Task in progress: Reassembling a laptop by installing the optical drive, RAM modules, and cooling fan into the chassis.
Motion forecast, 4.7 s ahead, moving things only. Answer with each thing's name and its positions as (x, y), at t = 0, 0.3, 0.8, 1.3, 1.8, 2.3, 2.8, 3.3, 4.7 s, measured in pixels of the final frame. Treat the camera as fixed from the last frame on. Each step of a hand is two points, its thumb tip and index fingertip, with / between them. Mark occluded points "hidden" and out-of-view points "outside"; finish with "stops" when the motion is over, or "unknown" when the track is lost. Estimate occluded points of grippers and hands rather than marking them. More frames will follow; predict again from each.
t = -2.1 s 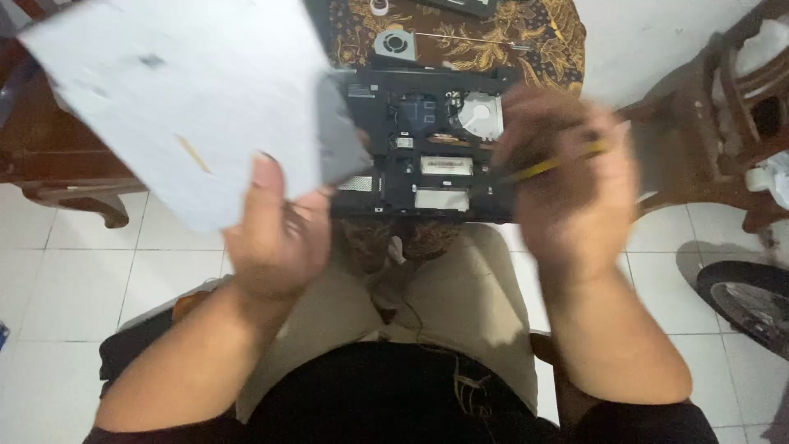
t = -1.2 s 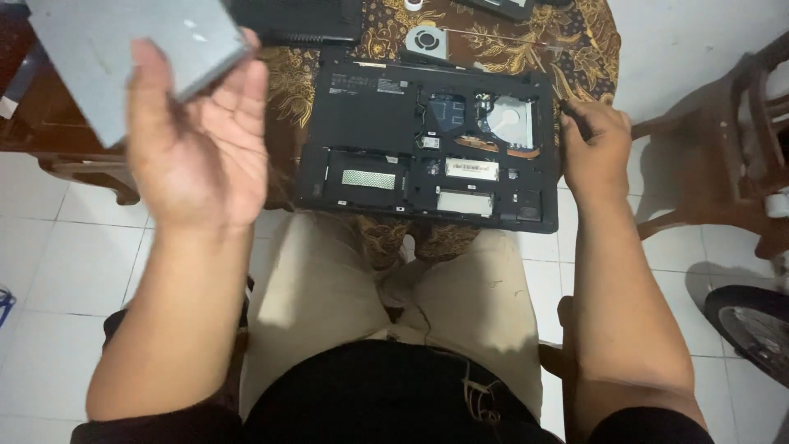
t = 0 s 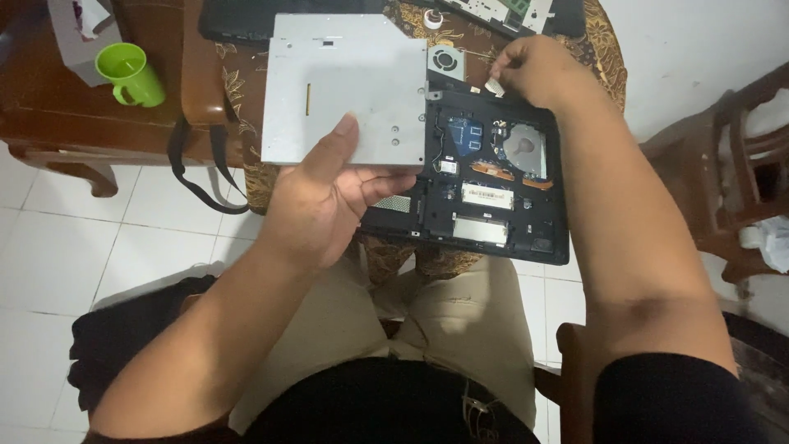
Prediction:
silver optical drive: (345, 92) (344, 90) (342, 88) (371, 112) (416, 161) (457, 199) (463, 204) (464, 207) (466, 200)
white toothbrush: (496, 85) (494, 87) (493, 71) (506, 126) (539, 268) (554, 291) (542, 319) (540, 337) (565, 284)
left hand: (350, 124)/(402, 149) (348, 121)/(397, 131) (349, 121)/(397, 127) (363, 142)/(408, 152) (430, 240)/(456, 172) (458, 263)/(492, 225) (462, 266)/(488, 216) (446, 260)/(492, 245) (468, 275)/(493, 215)
right hand: (502, 74)/(495, 81) (487, 83)/(498, 86) (492, 69)/(500, 76) unknown

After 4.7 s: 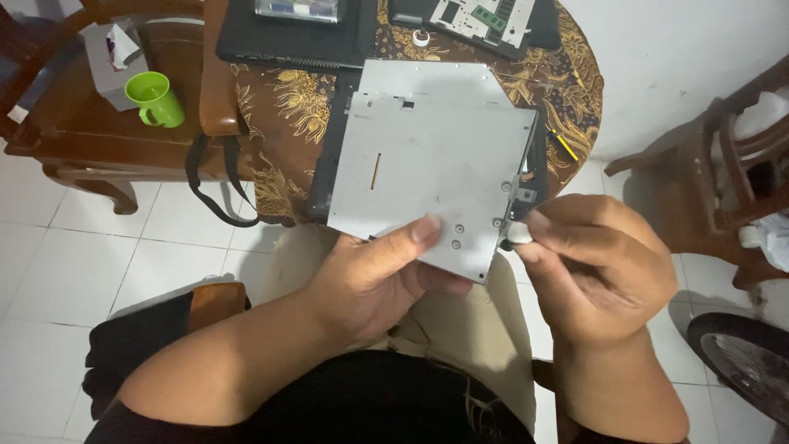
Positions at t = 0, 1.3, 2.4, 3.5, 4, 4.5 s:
silver optical drive: (432, 165) (429, 165) (431, 165) (418, 161) (415, 160) (424, 165)
white toothbrush: (519, 233) (501, 262) (518, 236) (497, 209) (492, 214) (502, 204)
left hand: (433, 225)/(459, 182) (428, 219)/(455, 185) (429, 216)/(461, 189) (420, 199)/(445, 171) (420, 201)/(451, 181) (432, 215)/(460, 186)
right hand: (514, 247)/(530, 232) (508, 259)/(519, 238) (526, 245)/(541, 240) (503, 229)/(519, 234) (498, 230)/(508, 229) (510, 221)/(520, 223)

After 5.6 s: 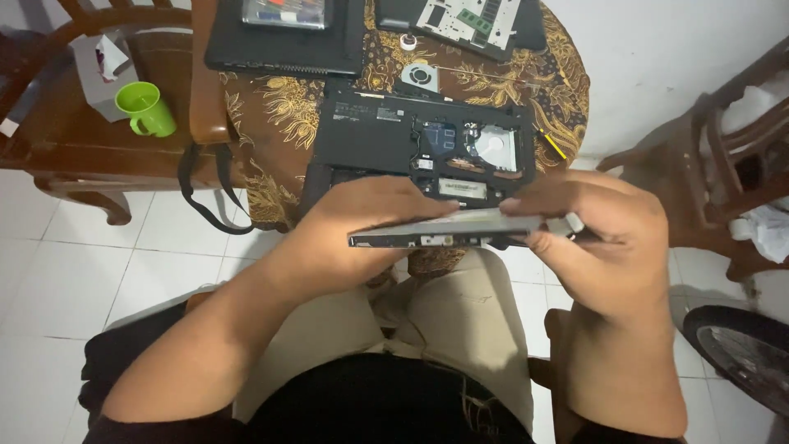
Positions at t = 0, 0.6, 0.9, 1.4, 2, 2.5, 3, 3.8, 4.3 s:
silver optical drive: (446, 227) (461, 248) (445, 215) (440, 203) (430, 205) (446, 225) (418, 251) (427, 242) (417, 232)
white toothbrush: (567, 224) (561, 210) (582, 184) (507, 230) (477, 216) (480, 266) (531, 223) (559, 211) (572, 184)
left hand: (420, 229)/(455, 210) (436, 290)/(457, 236) (435, 261)/(455, 221) (438, 253)/(444, 214) (430, 248)/(415, 228) (410, 255)/(401, 243) (435, 266)/(412, 254) (430, 265)/(413, 249) (418, 251)/(393, 242)
right hand: (517, 225)/(512, 213) (504, 232)/(503, 214) (549, 197)/(594, 164) (503, 227)/(501, 224) (487, 230)/(491, 228) (417, 275)/(421, 278) (487, 214)/(471, 222) (529, 217)/(517, 224) (550, 189)/(551, 190)

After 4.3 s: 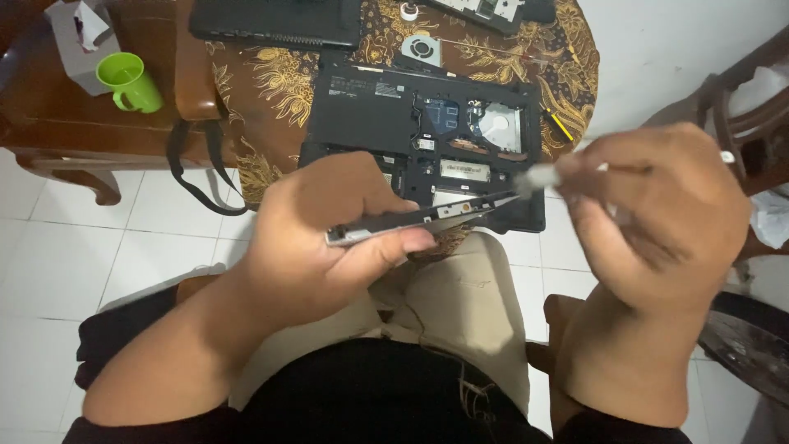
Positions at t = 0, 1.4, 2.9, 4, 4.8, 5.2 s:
silver optical drive: (425, 220) (496, 169) (392, 125) (403, 130) (360, 98) (278, 89)
white toothbrush: (592, 169) (643, 191) (582, 96) (554, 104) stops
left hand: (427, 241)/(399, 230) (373, 217)/(435, 128) (387, 194)/(388, 131) (431, 190)/(464, 166) (317, 92)/(328, 75) (239, 78)/(245, 60)
right hand: (568, 174)/(568, 176) (574, 165)/(590, 166) (596, 113)/(602, 94) (480, 170)/(443, 131) (456, 161)/(470, 100) (560, 126)/(566, 113)

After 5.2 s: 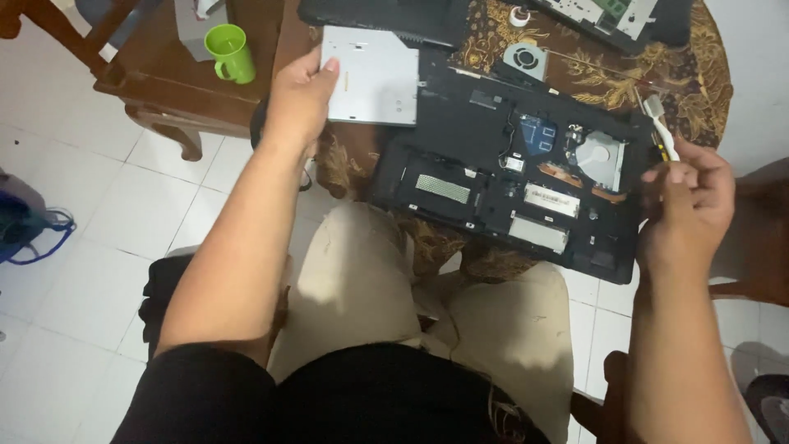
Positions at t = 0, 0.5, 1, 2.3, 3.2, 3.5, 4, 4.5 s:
silver optical drive: (369, 76) (351, 70) (485, 104) (455, 102) (446, 92) (463, 107) (492, 131) (513, 161)
black drive bezel strip: (518, 78) (518, 78) hidden (558, 92) (640, 12) (669, 55) (736, 177) (638, 278)
left hand: (335, 60)/(343, 42) (319, 54)/(311, 36) (451, 121)/(458, 91) (419, 101)/(438, 91) (411, 93)/(428, 82) (428, 105)/(441, 91) (433, 130)/(476, 102) (454, 155)/(503, 134)
right hand: (675, 163)/(684, 149) (668, 166)/(682, 149) (587, 205)/(562, 163) (533, 78)/(546, 78) (646, 16)/outside (690, 73)/(669, 58) (670, 205)/(689, 182) (698, 261)/(668, 240)

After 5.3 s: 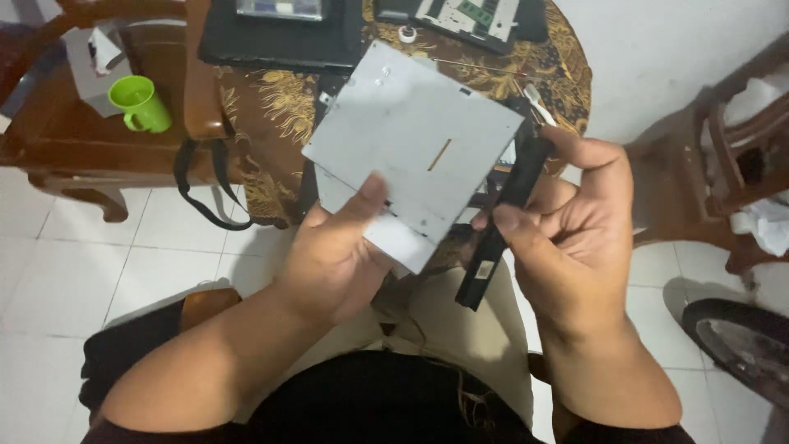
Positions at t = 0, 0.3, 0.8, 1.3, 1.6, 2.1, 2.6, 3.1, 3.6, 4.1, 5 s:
silver optical drive: (409, 154) (425, 170) (419, 174) (414, 168) (413, 169) (421, 178) (408, 160) (403, 157) (418, 166) (423, 176) (408, 155)
black drive bezel strip: (503, 220) (523, 215) (533, 213) (523, 210) (510, 194) (496, 209) (515, 201) (503, 205) (498, 209) (501, 218) (505, 212)
left hand: (370, 183)/(392, 153) (369, 176)/(421, 152) (363, 179)/(417, 163) (368, 170)/(415, 148) (366, 168)/(417, 145) (384, 182)/(415, 152) (383, 192)/(403, 149) (383, 194)/(401, 153) (383, 188)/(405, 153) (387, 187)/(423, 162) (399, 211)/(409, 184)
right hand: (502, 213)/(551, 144) (534, 183)/(583, 144) (532, 191)/(588, 138) (501, 244)/(518, 237) (486, 223)/(479, 226) (494, 235)/(475, 242) (506, 234)/(492, 250) (495, 234)/(484, 253) (490, 231)/(478, 247) (500, 239)/(483, 247) (507, 222)/(596, 115)

